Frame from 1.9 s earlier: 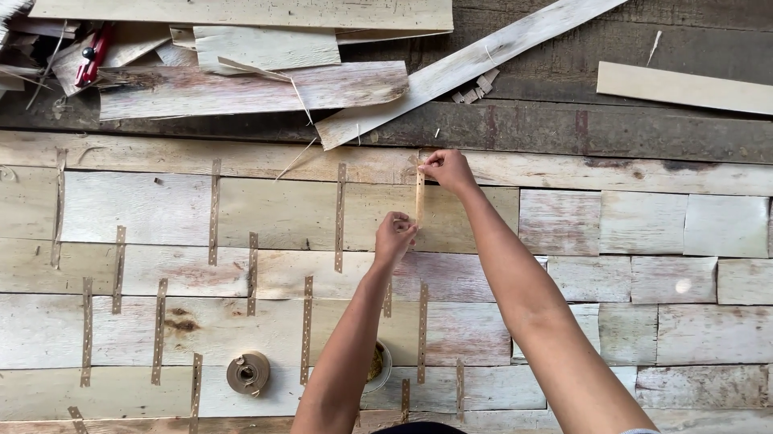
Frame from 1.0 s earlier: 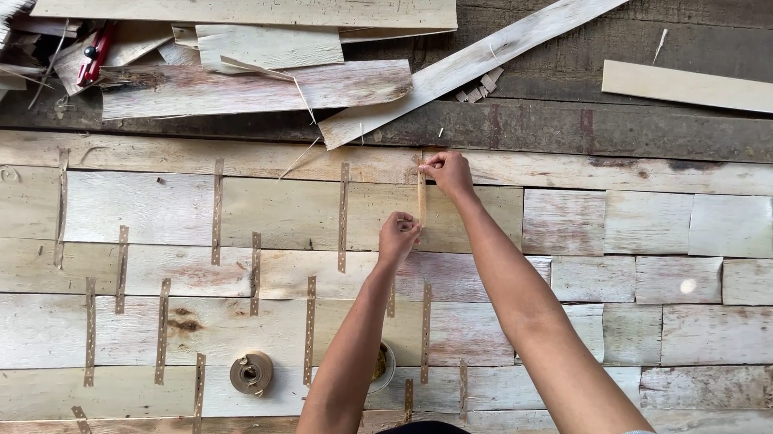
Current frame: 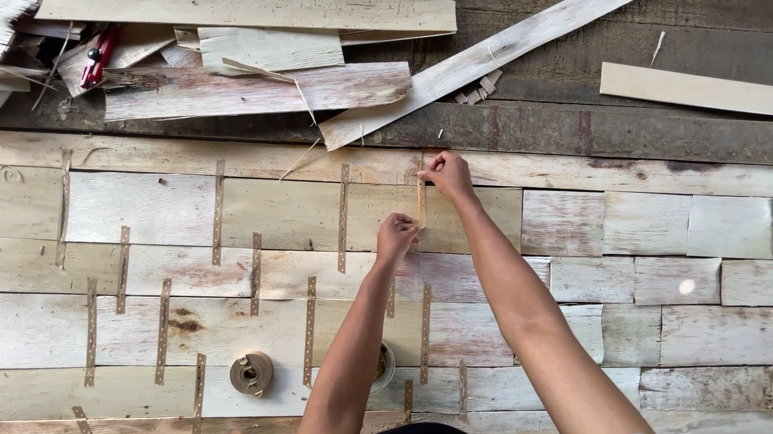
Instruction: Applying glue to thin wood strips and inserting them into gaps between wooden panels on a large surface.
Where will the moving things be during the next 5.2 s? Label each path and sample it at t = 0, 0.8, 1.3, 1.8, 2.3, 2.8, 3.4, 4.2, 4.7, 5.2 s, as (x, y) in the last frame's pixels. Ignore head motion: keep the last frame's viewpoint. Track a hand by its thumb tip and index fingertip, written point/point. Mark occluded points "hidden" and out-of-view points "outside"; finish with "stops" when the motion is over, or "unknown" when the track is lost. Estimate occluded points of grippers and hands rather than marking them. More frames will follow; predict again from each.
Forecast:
left hand: (419, 230)/(411, 221) (416, 232)/(408, 231) (412, 238)/(410, 234) (423, 261)/(425, 232) (418, 264)/(425, 242) (416, 268)/(426, 238) (422, 268)/(428, 239) (334, 371)/(341, 400) (315, 416)/(322, 423) (291, 426)/(276, 413)
right hand: (421, 177)/(430, 171) (417, 205)/(437, 175) (419, 234)/(441, 201) (416, 221)/(416, 200) (421, 221)/(420, 198) (418, 189)/(420, 168) (418, 234)/(418, 214) (424, 330)/(429, 337) (420, 339)/(420, 356) (397, 348)/(398, 357)

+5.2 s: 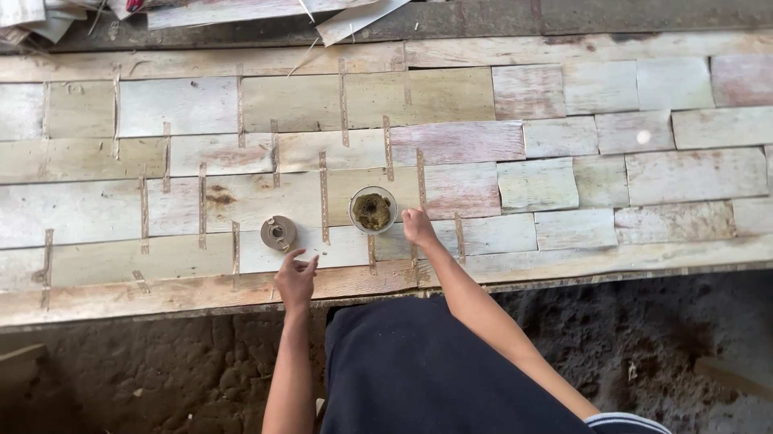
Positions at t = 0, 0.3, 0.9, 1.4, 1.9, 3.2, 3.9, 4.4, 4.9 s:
roll of brown tape: (278, 233) (278, 233) (278, 235) (283, 235) (362, 226) (491, 200) stops
clear cup with brown sponge: (373, 210) (373, 210) (372, 211) (380, 221) (424, 217) (435, 211) stops
left hand: (318, 257)/(305, 250) (287, 251)/(276, 239) (288, 264)/(271, 213) (292, 254)/(277, 218) (368, 237)/(360, 202) (506, 210)/(494, 193) (504, 209)/(498, 198) stops
right hand: (402, 209)/(404, 222) (407, 207)/(405, 218) (388, 219)/(395, 218) (397, 232)/(398, 232) (447, 222)/(447, 219) (573, 200)/(572, 198) stops

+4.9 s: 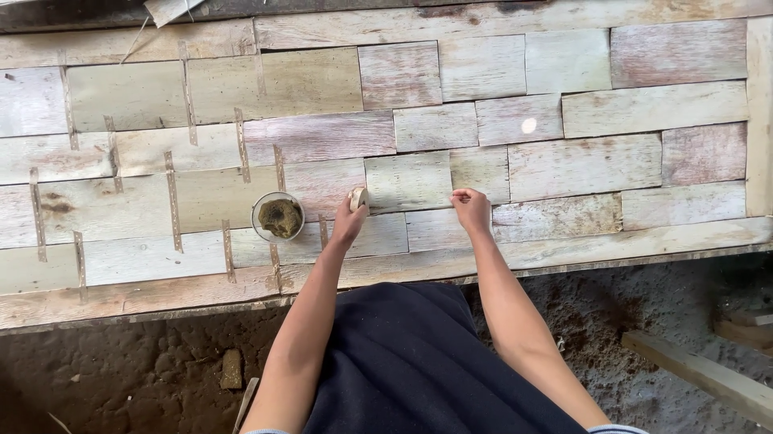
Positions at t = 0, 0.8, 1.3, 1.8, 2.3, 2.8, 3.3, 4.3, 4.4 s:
roll of brown tape: (358, 199) (359, 202) (358, 204) (355, 204) (352, 224) (332, 235) (321, 244) stops
left hand: (368, 210)/(366, 194) (367, 212)/(367, 203) (364, 213)/(363, 200) (361, 214)/(359, 200) (370, 245)/(357, 194) (355, 246)/(333, 206) (348, 262)/(328, 214) (333, 272)/(327, 230) (333, 267)/(327, 230)
right hand: (451, 200)/(451, 194) (450, 200)/(453, 193) (453, 200)/(452, 195) (452, 193)/(454, 194) (354, 247)/(350, 205) (341, 252)/(335, 226) (325, 247)/(323, 232) (316, 234)/(324, 229) (318, 230)/(322, 226)

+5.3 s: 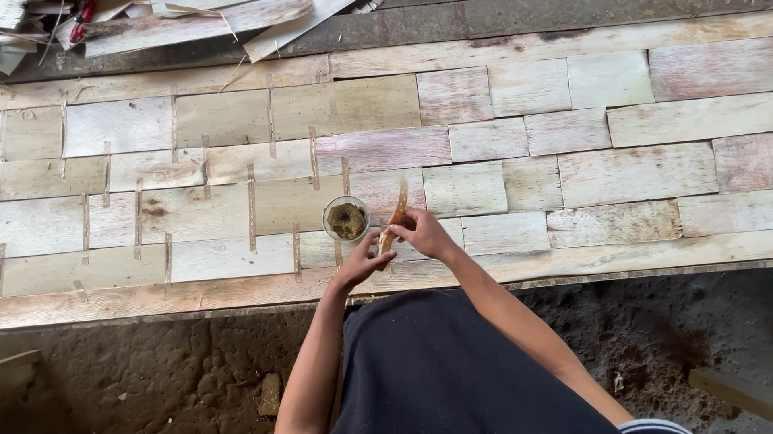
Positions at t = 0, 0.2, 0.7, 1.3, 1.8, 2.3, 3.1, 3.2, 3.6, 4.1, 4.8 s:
long perforated brown tape strip: (400, 207) (403, 203) (398, 205) (391, 220) (387, 207) (390, 222) (395, 218) (390, 214) (395, 215) (394, 212) (386, 199)
left hand: (398, 254)/(389, 232) (395, 256)/(386, 227) (395, 248)/(383, 225) (395, 252)/(388, 227) (388, 246)/(387, 230) (390, 251)/(388, 232) (389, 249)/(387, 237) (387, 246)/(387, 237) (388, 246)/(389, 237) (392, 246)/(388, 229) (388, 231)/(397, 231)
right hand: (391, 227)/(388, 221) (392, 222)/(389, 220) (385, 236)/(385, 223) (384, 242)/(383, 232) (385, 233)/(386, 233) (386, 240)/(384, 229) (385, 246)/(388, 238) (385, 245)/(384, 236) (383, 244)/(384, 235) (386, 242)/(387, 231) (385, 234)/(384, 228)

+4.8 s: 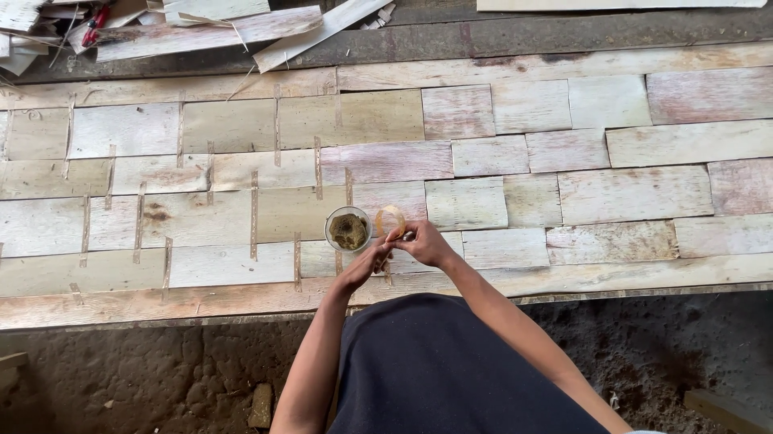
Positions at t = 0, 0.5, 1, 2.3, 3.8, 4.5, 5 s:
roll of brown tape: (382, 257) (373, 251) (290, 244) (264, 244) stops
long perforated brown tape strip: (389, 211) (391, 194) (383, 208) (312, 221) (307, 223) (320, 221) (348, 234)
left hand: (390, 243)/(399, 242) (362, 244)/(384, 244) (309, 254)/(281, 235) (344, 265)/(348, 230) (349, 262)/(350, 232) (331, 258)/(348, 232) (331, 257)/(349, 231)
right hand: (386, 246)/(385, 239) (394, 231)/(395, 222) (380, 226)/(384, 219) (352, 236)/(352, 231) (354, 238)/(354, 244) (361, 233)/(362, 236) (373, 230)/(371, 234)

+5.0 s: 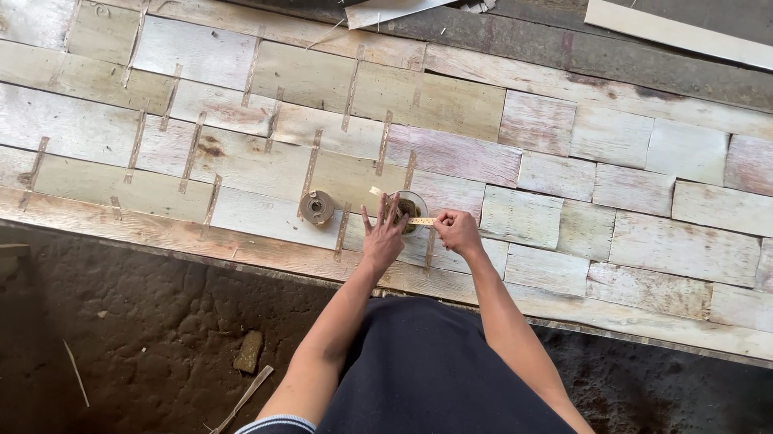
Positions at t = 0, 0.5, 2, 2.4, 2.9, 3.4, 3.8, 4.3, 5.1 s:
long perforated brown tape strip: (409, 221) (428, 221) (511, 198) (517, 210) (548, 202) (570, 191) (547, 182) (546, 150) (506, 121)
left hand: (387, 239)/(408, 217) (393, 240)/(410, 216) (504, 204)/(503, 191) (519, 200)/(513, 190) (530, 194)/(518, 181) (520, 204)/(519, 190) (514, 198)/(515, 186) (508, 197)/(501, 171) (498, 165)/(485, 149)
right hand: (438, 224)/(435, 227) (463, 225)/(461, 229) (524, 181)/(524, 201) (529, 201)/(529, 198) (558, 196)/(557, 193) (587, 179)/(586, 177) (592, 172)/(591, 170) (593, 108)/(591, 106) (514, 82)/(515, 78)

